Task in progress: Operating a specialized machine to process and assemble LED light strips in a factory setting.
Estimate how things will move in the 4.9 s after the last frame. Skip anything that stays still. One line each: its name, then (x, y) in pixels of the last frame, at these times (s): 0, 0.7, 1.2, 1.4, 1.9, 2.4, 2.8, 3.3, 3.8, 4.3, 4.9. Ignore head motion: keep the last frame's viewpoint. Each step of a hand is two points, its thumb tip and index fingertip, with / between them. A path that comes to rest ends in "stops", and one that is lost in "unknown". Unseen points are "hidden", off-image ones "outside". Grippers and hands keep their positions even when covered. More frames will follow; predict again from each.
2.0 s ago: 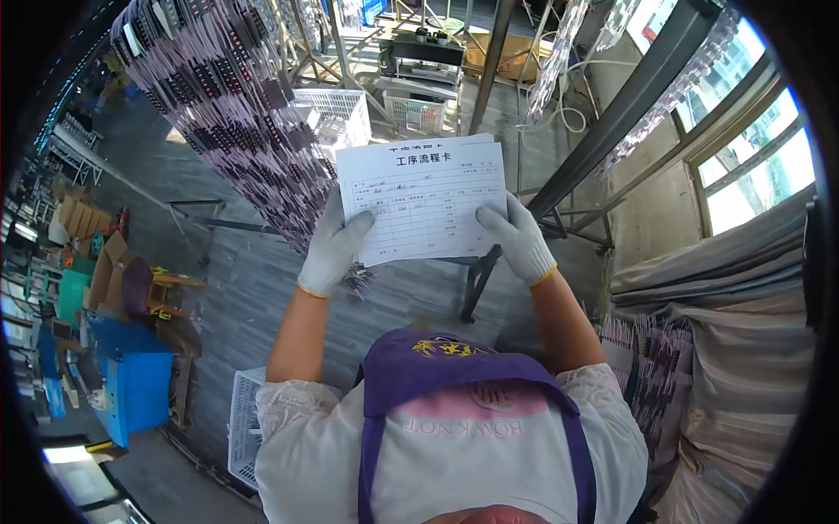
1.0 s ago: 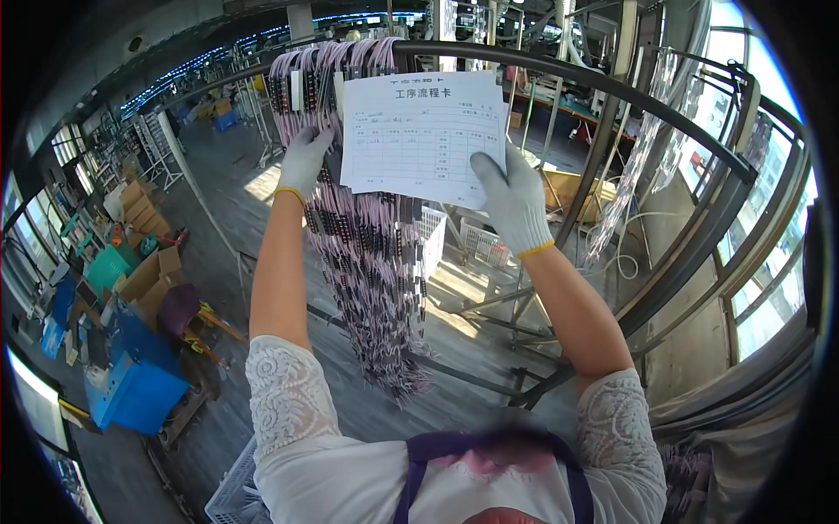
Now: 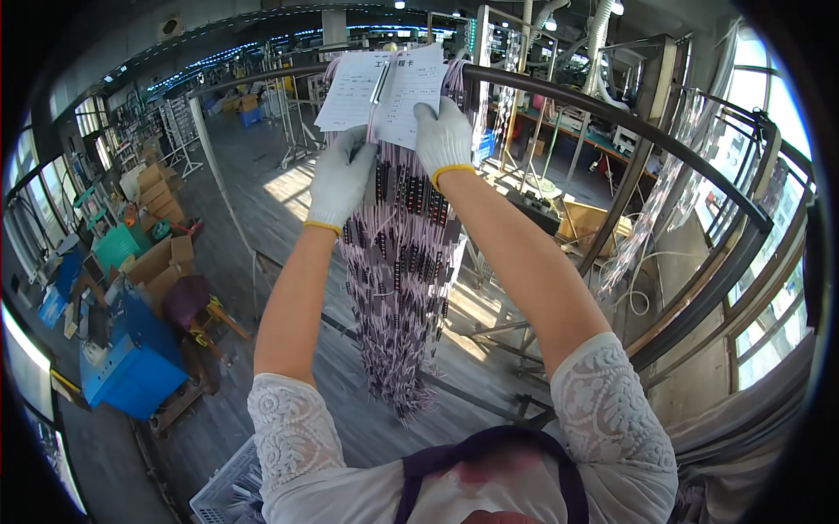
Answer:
long wired LED module sheet: (633, 519) (633, 519) (633, 519) (633, 519) outside outside (696, 523) outside outside outside outside
left hand: (373, 144)/(369, 132) (390, 237)/(366, 215) (483, 404)/(477, 386) (529, 478)/(534, 469) outside outside (605, 517)/outside (619, 508)/(620, 514) outside outside outside
right hand: (421, 107)/(431, 106) (436, 213)/(456, 175) (629, 471)/(642, 470) outside (601, 521)/outside (621, 519)/(621, 522) outside outside outside outside outside

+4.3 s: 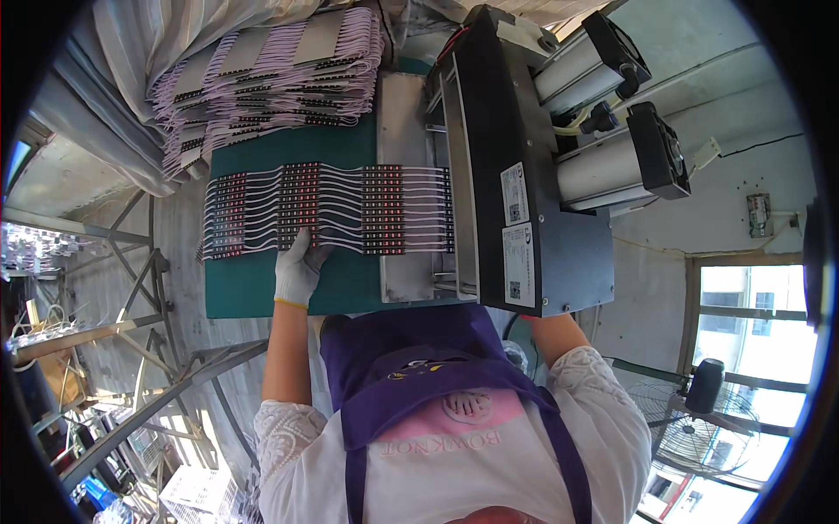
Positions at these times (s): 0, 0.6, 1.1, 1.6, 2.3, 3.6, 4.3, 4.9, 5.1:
long wired LED module sheet: (334, 208) (320, 223) (345, 243) (335, 219) (319, 210) (333, 206) (326, 218) stops
left hand: (307, 228)/(310, 216) (389, 305)/(376, 241) (390, 295)/(376, 240) (366, 261)/(339, 222) (265, 225)/(238, 230) (315, 231)/(320, 238) (400, 301)/(398, 234) stops
right hand: (495, 247)/(490, 241) (463, 209)/(456, 193) (493, 289)/(500, 267) (493, 289)/(502, 261) (499, 284)/(506, 258) (544, 214)/(545, 217) (505, 271)/(512, 263) (504, 246)/(502, 229) (478, 254)/(473, 233)

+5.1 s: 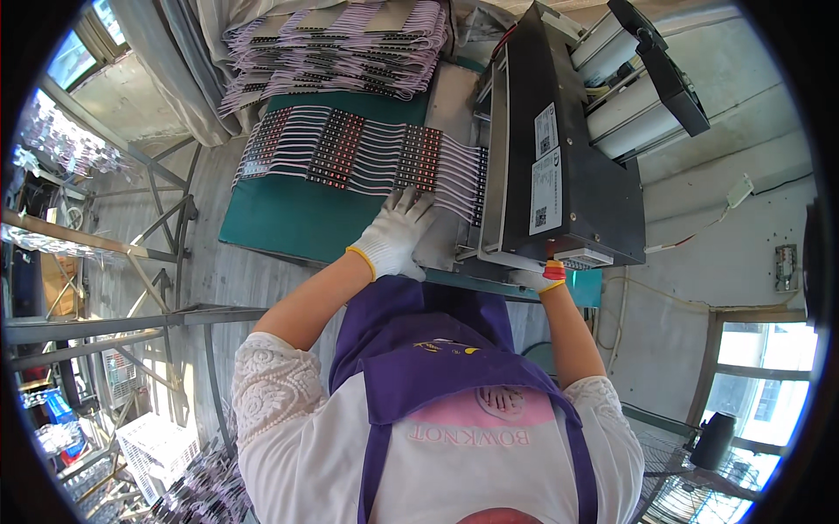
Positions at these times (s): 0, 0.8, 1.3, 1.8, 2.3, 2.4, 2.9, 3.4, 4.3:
left hand: (417, 272)/(435, 210) (414, 272)/(429, 209) (416, 269)/(432, 208) (375, 212)/(351, 178) (237, 170)/(245, 163) (243, 166)/(248, 159) (266, 129)/(264, 116) (376, 199)/(368, 204) (422, 273)/(429, 215)
right hand: (506, 255)/(505, 232) (521, 294)/(532, 271) (521, 292)/(533, 268) (526, 284)/(535, 267) (556, 267)/(560, 256) (555, 268)/(559, 257) (562, 237)/(564, 227) (591, 271)/(595, 261) (523, 293)/(534, 268)

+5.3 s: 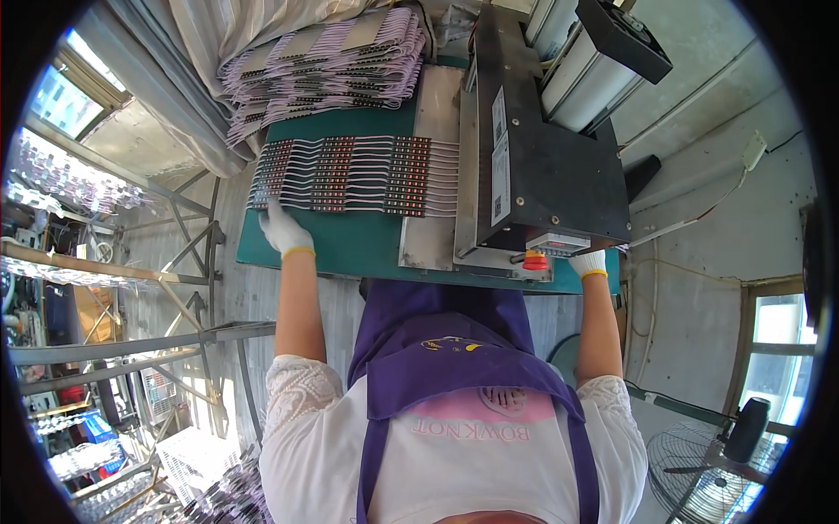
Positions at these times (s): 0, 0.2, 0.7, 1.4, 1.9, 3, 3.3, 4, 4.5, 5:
left hand: (277, 199)/(272, 194) (261, 190)/(265, 182) (285, 175)/(281, 162) (426, 233)/(414, 205) (429, 279)/(433, 215) (427, 273)/(429, 214) (403, 224)/(379, 184) (260, 197)/(270, 189) (275, 183)/(273, 172) (347, 206)/(350, 215)
right hand: (567, 233)/(569, 219) (567, 232)/(569, 218) (594, 232)/(592, 215) (530, 220)/(536, 203) (531, 256)/(538, 234) (529, 285)/(536, 261) (530, 284)/(536, 262) (561, 245)/(570, 244) (560, 232)/(563, 208) (620, 246)/(626, 230)

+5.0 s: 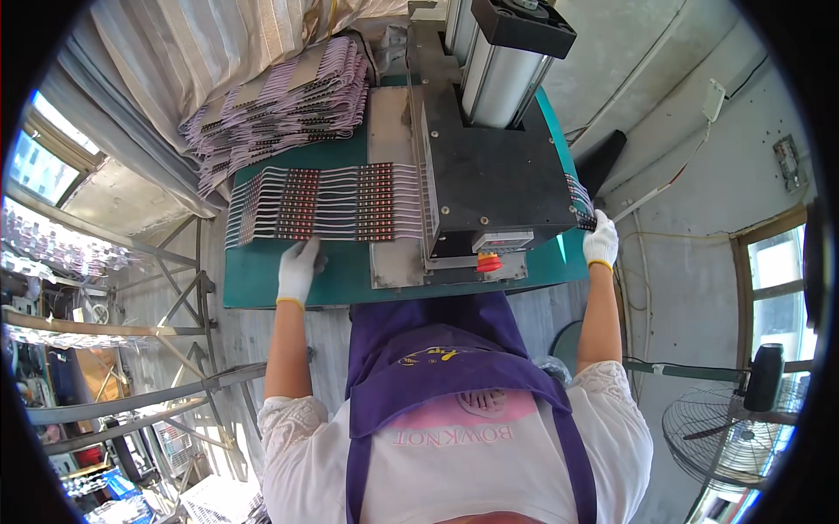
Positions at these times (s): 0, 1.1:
left hand: (317, 238)/(322, 247) (401, 293)/(385, 242)
right hand: (594, 228)/(598, 211) (508, 286)/(513, 252)

